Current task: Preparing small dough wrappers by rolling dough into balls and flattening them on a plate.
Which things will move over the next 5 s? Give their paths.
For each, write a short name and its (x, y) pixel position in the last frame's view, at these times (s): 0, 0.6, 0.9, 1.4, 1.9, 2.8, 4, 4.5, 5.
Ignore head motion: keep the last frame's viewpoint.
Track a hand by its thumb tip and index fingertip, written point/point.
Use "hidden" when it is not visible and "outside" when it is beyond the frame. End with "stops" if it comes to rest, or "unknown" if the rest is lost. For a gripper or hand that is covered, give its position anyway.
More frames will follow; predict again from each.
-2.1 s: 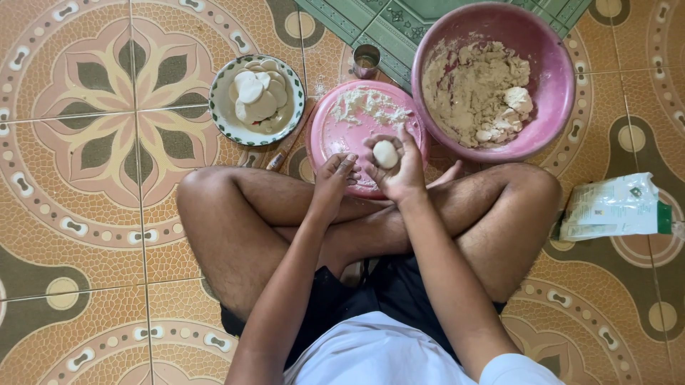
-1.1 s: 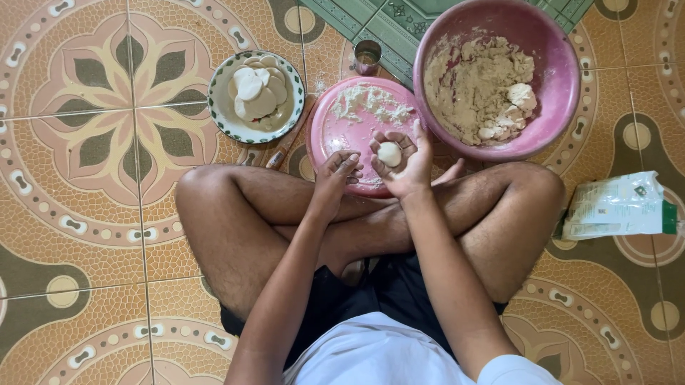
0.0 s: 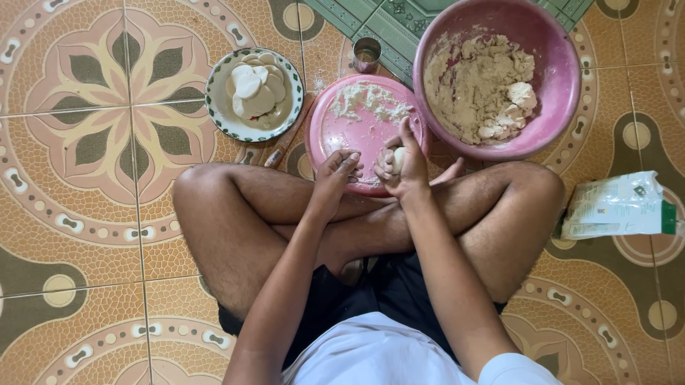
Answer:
small white dough ball: (398, 160) (387, 145) (392, 164) (378, 134) (391, 67) (391, 67) (396, 56) (402, 116) (399, 145)
left hand: (357, 154)/(358, 152) (358, 155)/(358, 153) (357, 155)/(357, 153) (356, 155)/(358, 153) (355, 154)/(356, 153) (356, 149)/(357, 148) (364, 159)/(380, 156) (360, 148)/(372, 150) (376, 151)/(380, 157)
right hand: (413, 120)/(393, 147) (401, 118)/(383, 125) (421, 120)/(391, 140) (407, 117)/(381, 126) (389, 134)/(383, 135) (372, 127)/(369, 124) (391, 71)/(402, 68) (419, 102)/(403, 119) (402, 109)/(386, 133)

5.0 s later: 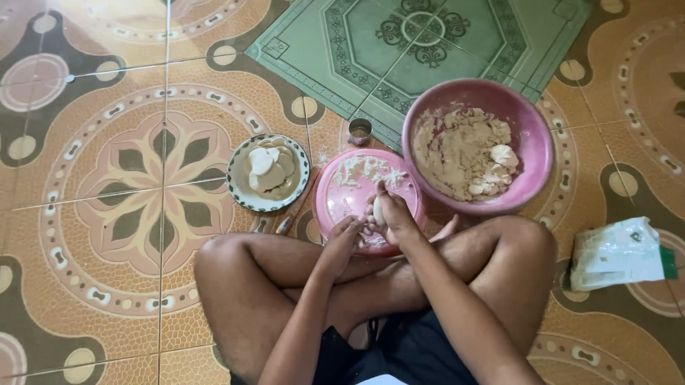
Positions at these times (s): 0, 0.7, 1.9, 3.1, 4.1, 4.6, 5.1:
left hand: (362, 217)/(367, 222) (346, 213)/(352, 216) stops
right hand: (382, 178)/(370, 200) (383, 176)/(383, 204) (388, 171)/(375, 182) (387, 168)/(368, 182) (366, 177)/(369, 179) (385, 171)/(376, 180) (381, 176)/(371, 194)

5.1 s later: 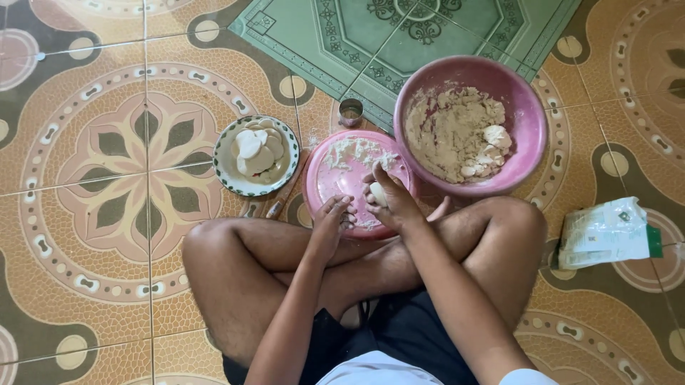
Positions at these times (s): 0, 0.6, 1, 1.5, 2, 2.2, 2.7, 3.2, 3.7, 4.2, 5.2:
small white dough ball: (378, 194) (379, 191) (374, 191) (372, 181) (384, 197) (378, 187) (385, 197) (378, 177) (391, 195) (390, 174) (392, 177)
right hand: (378, 160)/(367, 179) (383, 164)/(369, 172) (378, 158)/(366, 173) (376, 161)/(375, 163) (388, 156)/(387, 188) (392, 159)/(381, 172) (391, 160)/(383, 185) (384, 163)/(387, 166) (403, 150)/(390, 177) (402, 154)/(381, 162) (414, 149)/(385, 163)

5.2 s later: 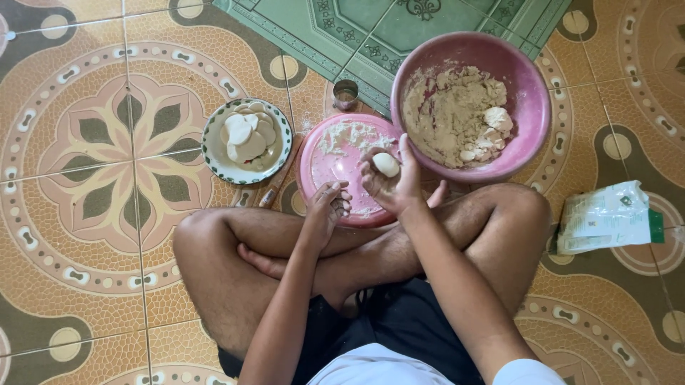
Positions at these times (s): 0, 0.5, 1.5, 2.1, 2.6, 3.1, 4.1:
small white dough ball: (385, 164) (383, 181) (387, 183) (379, 174) (388, 178) (386, 166) (386, 167)
right hand: (408, 134)/(378, 150) (399, 137)/(393, 171) (407, 136)/(389, 164) (393, 139)/(371, 153) (412, 138)/(391, 161) (405, 137)/(381, 150) (400, 139)/(385, 148)

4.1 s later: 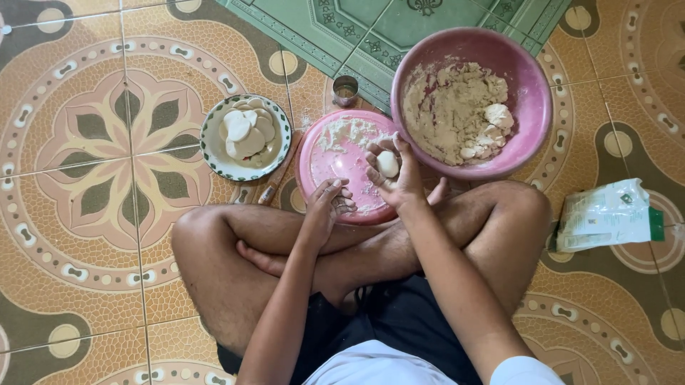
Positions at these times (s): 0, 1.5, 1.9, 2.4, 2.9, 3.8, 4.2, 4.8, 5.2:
small white dough ball: (387, 164) (376, 159) (389, 177) (370, 152) (375, 177) (347, 184) (371, 187) (367, 183) (371, 195)
left hand: (337, 181)/(346, 180) (336, 181)/(345, 181) (336, 180)/(345, 180) (335, 178)/(344, 178) (334, 176)/(351, 188) (292, 165)/(323, 167) (327, 170)/(340, 168) (330, 186)/(342, 186) (339, 187)/(350, 186)
right hand: (401, 135)/(387, 144) (385, 137)/(370, 144) (412, 130)/(392, 154) (385, 138)/(368, 147) (382, 155)/(371, 161) (348, 166)/(348, 168) (377, 155)/(368, 178) (374, 151)/(359, 165) (387, 150)/(373, 176)

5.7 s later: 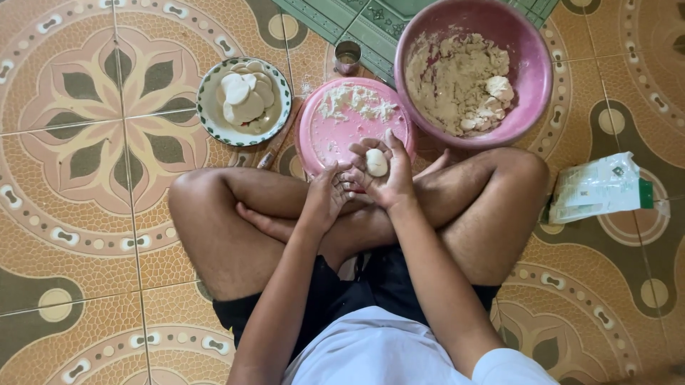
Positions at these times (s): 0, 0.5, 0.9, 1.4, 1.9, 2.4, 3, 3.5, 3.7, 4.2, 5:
small white dough ball: (376, 163) (370, 157) (375, 163) (371, 168) (382, 161) (371, 149) (387, 170) (386, 147) (385, 164) (380, 146) (378, 150)
right hand: (393, 130)/(369, 142) (391, 127)/(375, 140) (396, 130)/(375, 140) (381, 133)/(364, 145) (394, 132)/(394, 133) (382, 134)/(375, 136) (414, 130)/(391, 153) (416, 126)/(375, 131) (417, 126)/(381, 136) (393, 131)/(379, 135) (415, 126)/(386, 134)

